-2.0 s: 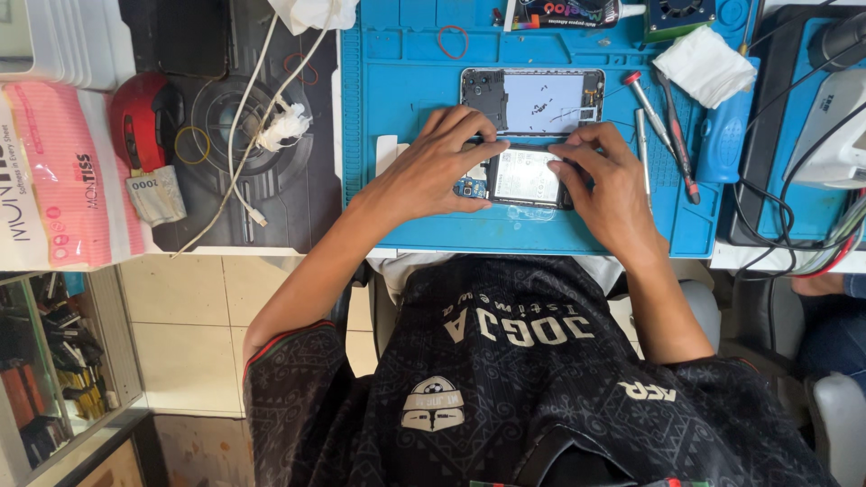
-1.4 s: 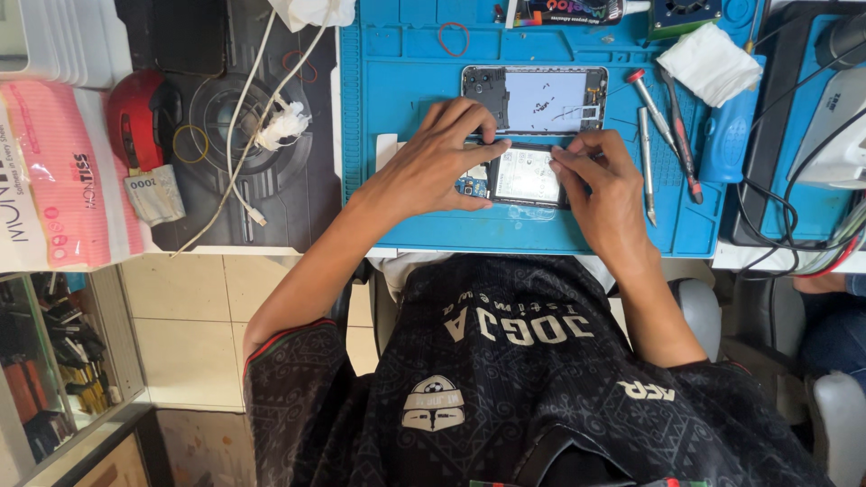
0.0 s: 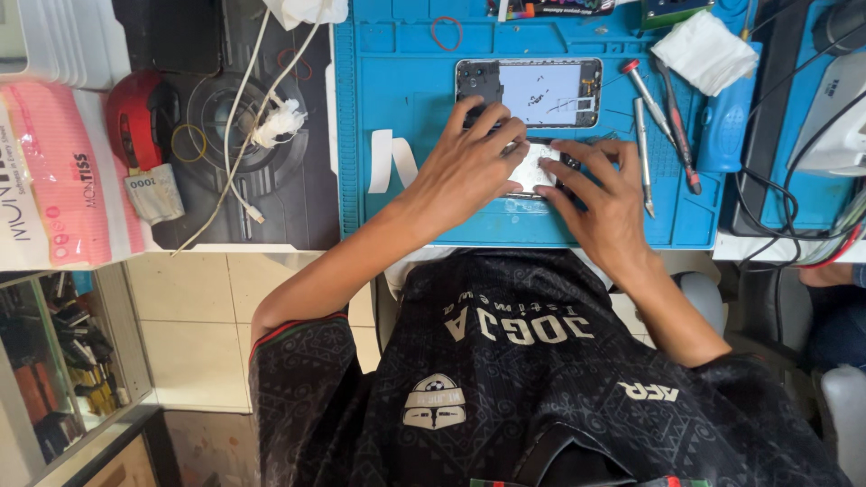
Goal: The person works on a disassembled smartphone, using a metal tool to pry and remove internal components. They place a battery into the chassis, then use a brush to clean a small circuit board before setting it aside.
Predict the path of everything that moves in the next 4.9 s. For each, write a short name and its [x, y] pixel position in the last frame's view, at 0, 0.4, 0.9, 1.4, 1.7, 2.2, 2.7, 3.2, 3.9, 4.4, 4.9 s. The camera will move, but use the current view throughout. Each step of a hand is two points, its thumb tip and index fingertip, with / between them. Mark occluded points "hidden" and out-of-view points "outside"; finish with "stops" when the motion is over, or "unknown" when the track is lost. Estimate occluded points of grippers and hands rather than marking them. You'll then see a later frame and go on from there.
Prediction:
left hand: [513, 194]/[520, 148] [512, 196]/[519, 150] [510, 191]/[516, 146] [508, 196]/[505, 163] [505, 190]/[501, 167] [500, 180]/[516, 147] [496, 190]/[509, 149] [502, 196]/[503, 157] [523, 197]/[523, 158] [494, 189]/[499, 146] [489, 191]/[480, 160]
right hand: [541, 191]/[545, 164] [544, 192]/[548, 170] [544, 192]/[546, 155] [549, 186]/[549, 163] [547, 189]/[548, 160] [544, 192]/[538, 163] [536, 190]/[539, 166] [549, 197]/[551, 180] [545, 192]/[549, 168] [545, 197]/[553, 145] [541, 192]/[556, 145]

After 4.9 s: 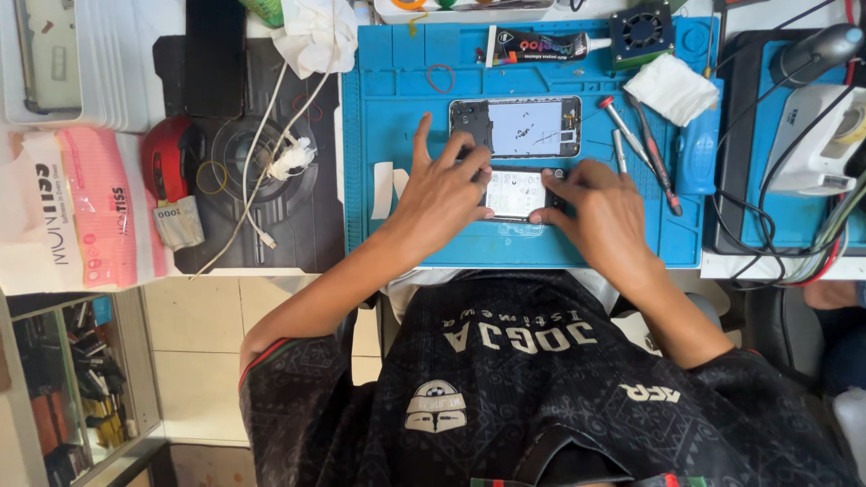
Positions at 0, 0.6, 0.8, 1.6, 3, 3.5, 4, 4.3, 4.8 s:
small blue circuit board: [579, 176] [579, 176] [579, 176] [579, 176] [579, 176] [575, 179] [539, 203] [538, 196] [543, 124]
left hand: [485, 223]/[475, 195] [484, 221]/[475, 191] [485, 222]/[488, 169] [490, 231]/[477, 160] [527, 240]/[522, 223] [516, 212]/[524, 174] [537, 206]/[579, 161] [528, 205]/[568, 167] [506, 138]/[570, 113]
right hand: [533, 223]/[545, 180] [537, 219]/[546, 177] [541, 217]/[542, 173] [540, 220]/[540, 184] [579, 200]/[587, 169] [593, 184]/[595, 167] [563, 202]/[573, 180] [553, 202]/[568, 176] [644, 144]/[653, 132]

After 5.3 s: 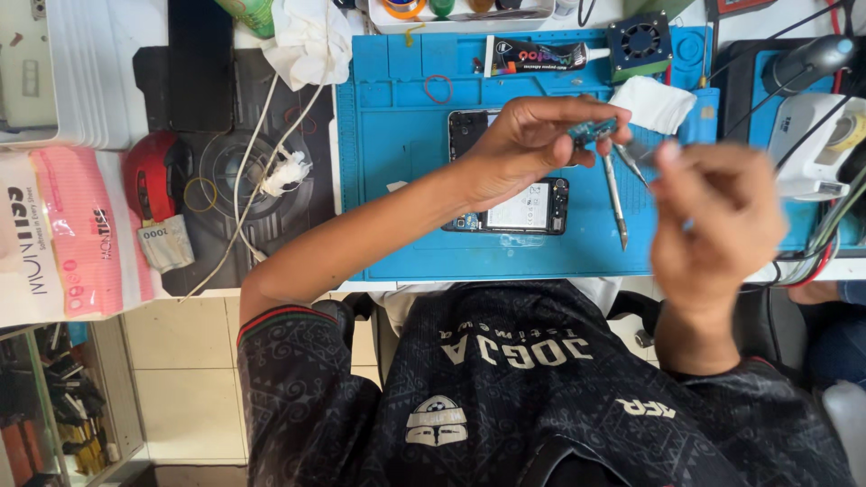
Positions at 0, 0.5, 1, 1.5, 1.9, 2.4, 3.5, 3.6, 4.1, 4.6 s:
small blue circuit board: [591, 131] [573, 135] [570, 135] [582, 126] [568, 115] [568, 113] hidden hidden [468, 240] [468, 248]
black and red toothbrush: [683, 176] [645, 164] [620, 167] [614, 167] [612, 177] [649, 143] [637, 179] [635, 182] [669, 183] [595, 196]
left hand: [569, 152]/[612, 123] [558, 161]/[599, 119] [557, 167]/[594, 124] [556, 156]/[597, 114] [551, 143]/[587, 99] [563, 140]/[592, 93] [587, 182]/[612, 130] [587, 183]/[613, 130] [484, 223]/[477, 204] [463, 255]/[454, 241]
right hand: [662, 159]/[659, 140] [621, 149]/[612, 135] [605, 150]/[596, 132] [602, 152]/[597, 132] [597, 167]/[593, 139] [626, 138]/[620, 117] [612, 167]/[618, 149] [611, 166]/[615, 144] [645, 166]/[654, 147] [579, 182]/[583, 164]

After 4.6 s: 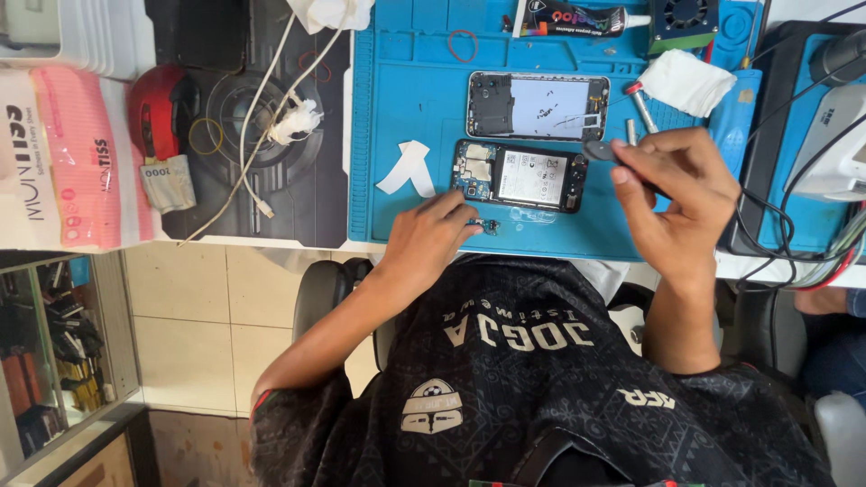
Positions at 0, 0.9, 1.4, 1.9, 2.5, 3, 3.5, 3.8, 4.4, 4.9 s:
small blue circuit board: [483, 226] [595, 151] [572, 109] [565, 115] [561, 119] [570, 108] [560, 104] [553, 109] [556, 111] [564, 121]
black and red toothbrush: [649, 176] [638, 216] [636, 197] [628, 166] [617, 159] [609, 168] [600, 179] [628, 155] [607, 176] [625, 164]
left hand: [477, 233]/[468, 218] [593, 169]/[593, 99] [550, 144]/[583, 90] [537, 141]/[582, 93] [532, 140]/[582, 89] [534, 142]/[584, 91] [529, 139]/[576, 86] [531, 142]/[575, 86] [525, 139]/[575, 86] [537, 146]/[587, 88]
right hand: [611, 163]/[619, 144] [598, 153]/[616, 152] [562, 187]/[600, 132] [606, 157]/[604, 116] [603, 147]/[591, 121] [603, 149]/[593, 127] [588, 164]/[584, 144] [595, 152]/[596, 127] [580, 160]/[581, 138] [603, 147]/[608, 122]

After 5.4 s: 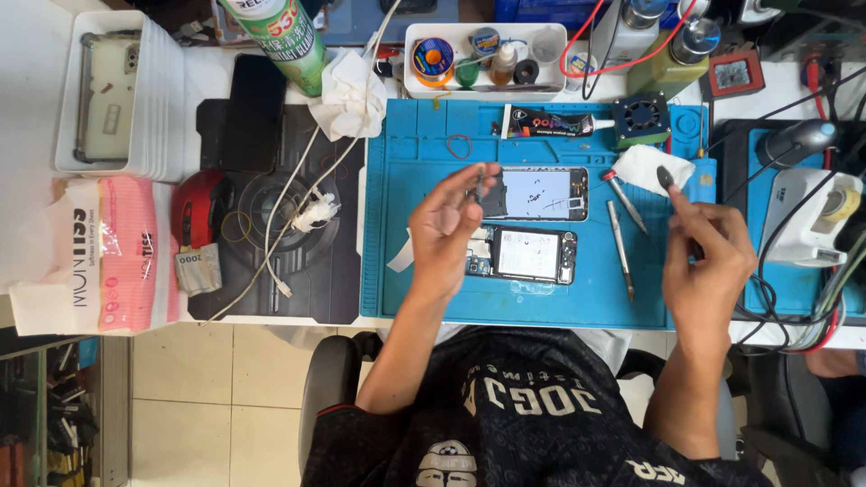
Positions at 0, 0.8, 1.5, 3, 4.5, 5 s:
small blue circuit board: [479, 191] [570, 236] [573, 242] [581, 230] [568, 257] [565, 260]
black and red toothbrush: [687, 227] [632, 247] [622, 240] stops
left hand: [484, 207]/[485, 168] [560, 240]/[581, 225] [569, 228]/[584, 234] [580, 231]/[600, 210] [521, 281]/[531, 237] [499, 268]/[519, 238]
right hand: [679, 221]/[673, 194] [609, 239]/[619, 215] [578, 261]/[583, 220] [579, 248]/[589, 212] [570, 278]/[572, 253] [570, 280]/[569, 255]

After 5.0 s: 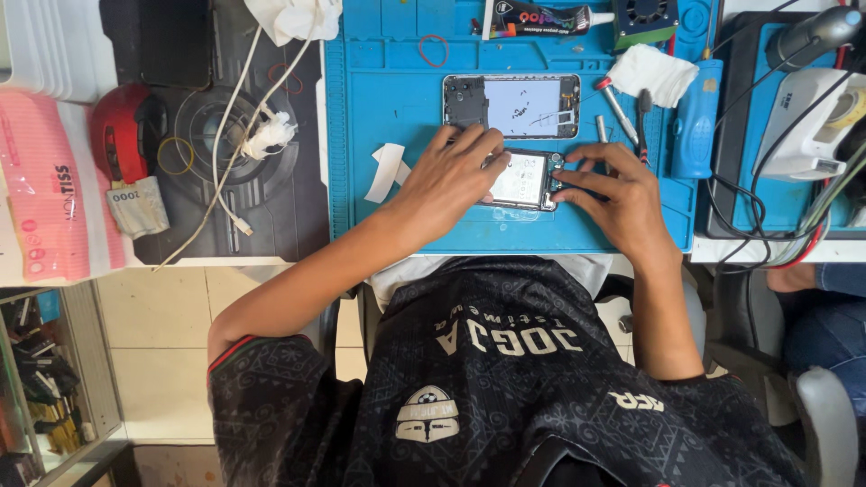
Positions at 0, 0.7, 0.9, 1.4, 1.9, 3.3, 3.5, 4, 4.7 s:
left hand: [481, 191]/[504, 155] [498, 199]/[510, 152] [524, 202]/[534, 161] [530, 196]/[547, 152] [535, 196]/[548, 151] [541, 178]/[544, 159] [541, 177]/[541, 162] [535, 182]/[537, 169] [532, 181]/[535, 174]
right hand: [559, 201]/[559, 173] [560, 197]/[559, 169] [560, 198]/[558, 170] [559, 192]/[564, 161] [561, 192]/[565, 156] [557, 197]/[563, 174] stops

